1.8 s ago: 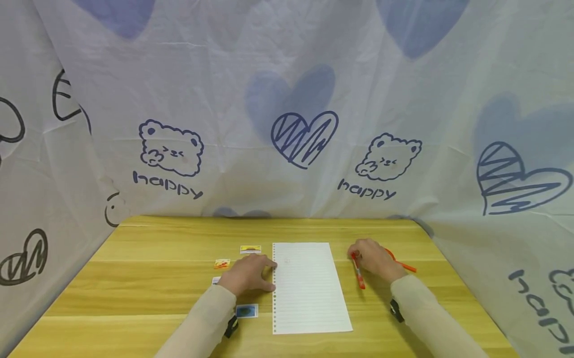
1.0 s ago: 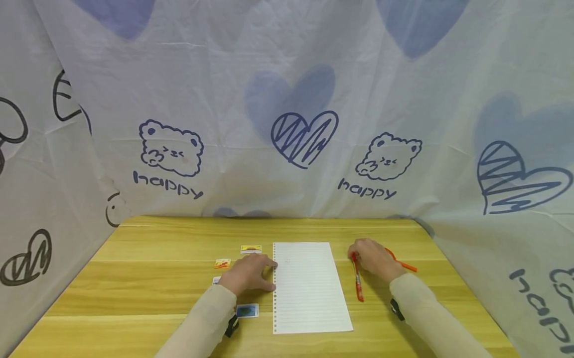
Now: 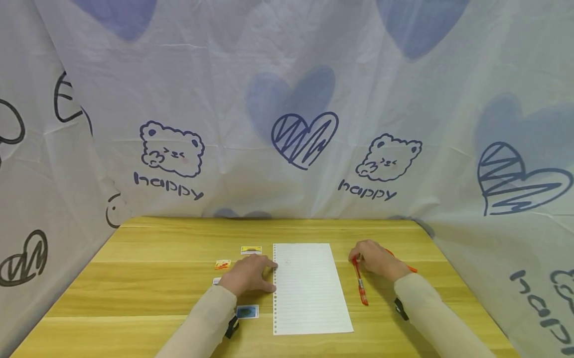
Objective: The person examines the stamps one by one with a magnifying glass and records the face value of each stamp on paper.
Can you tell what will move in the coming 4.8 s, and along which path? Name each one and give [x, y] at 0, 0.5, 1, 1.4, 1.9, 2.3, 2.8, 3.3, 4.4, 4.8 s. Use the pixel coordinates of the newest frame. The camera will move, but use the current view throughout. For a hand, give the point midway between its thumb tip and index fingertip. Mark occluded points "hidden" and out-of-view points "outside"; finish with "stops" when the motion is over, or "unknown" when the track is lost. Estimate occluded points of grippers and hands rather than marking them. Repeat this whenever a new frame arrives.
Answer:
left hand: [275, 273] [275, 273] [275, 274] [274, 273] [259, 273] [252, 275] [248, 278] stops
right hand: [349, 256] [350, 254] [350, 251] [351, 250] [358, 248] [367, 251] [372, 254] [377, 255] [391, 261] [392, 263]

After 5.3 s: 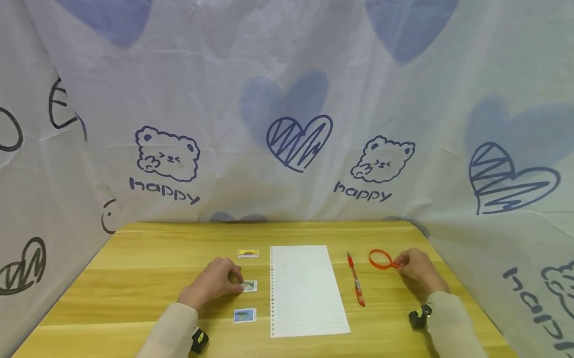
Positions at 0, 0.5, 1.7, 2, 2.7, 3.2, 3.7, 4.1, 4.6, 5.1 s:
orange-red magnifying glass: [391, 264] [392, 264] [371, 257] [365, 256] [348, 256] [334, 255] [322, 258] [315, 260] [304, 262] [297, 265]
right hand: [390, 263] [390, 263] [372, 258] [367, 257] [349, 255] [336, 253] [324, 256] [318, 257] [308, 260] [301, 262]

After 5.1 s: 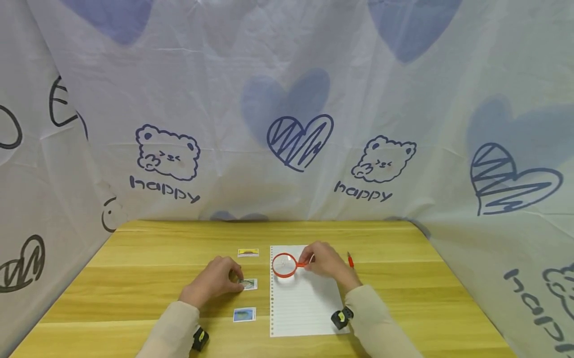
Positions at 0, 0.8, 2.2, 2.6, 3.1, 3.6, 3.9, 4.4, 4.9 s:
orange-red magnifying glass: [297, 265] [286, 269] [273, 274] [270, 276] stops
right hand: [301, 262] [291, 266] [279, 270] [277, 271] stops

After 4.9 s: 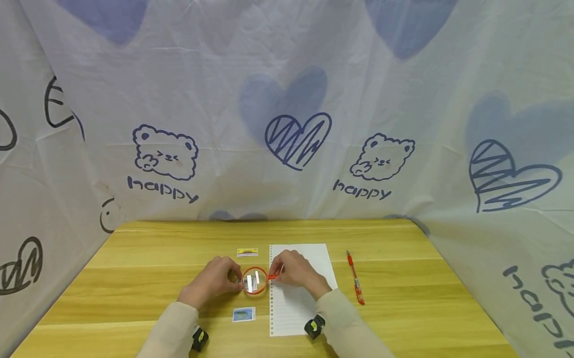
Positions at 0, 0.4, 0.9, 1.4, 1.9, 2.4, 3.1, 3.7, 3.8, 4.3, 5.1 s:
orange-red magnifying glass: [267, 277] [269, 275] [288, 261] [313, 257] [331, 257] [351, 256] [379, 264] [395, 268] [396, 269] [401, 271] [404, 273]
right hand: [274, 273] [276, 271] [294, 259] [317, 256] [334, 256] [353, 256] [380, 264] [395, 268] [396, 268] [401, 270] [403, 270]

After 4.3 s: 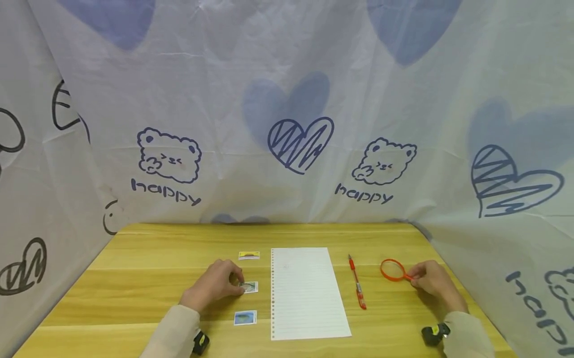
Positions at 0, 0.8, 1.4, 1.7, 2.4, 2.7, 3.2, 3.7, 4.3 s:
red pen: [357, 281] [357, 281] [357, 281] [357, 281] [358, 283] [353, 284] [349, 275] [340, 246] [336, 239]
left hand: [245, 282] [245, 282] [262, 271] [272, 274] [274, 281] stops
right hand: [403, 274] [406, 275] [376, 257] [355, 260] [347, 266] [347, 268] [346, 262] [336, 250] [326, 248]

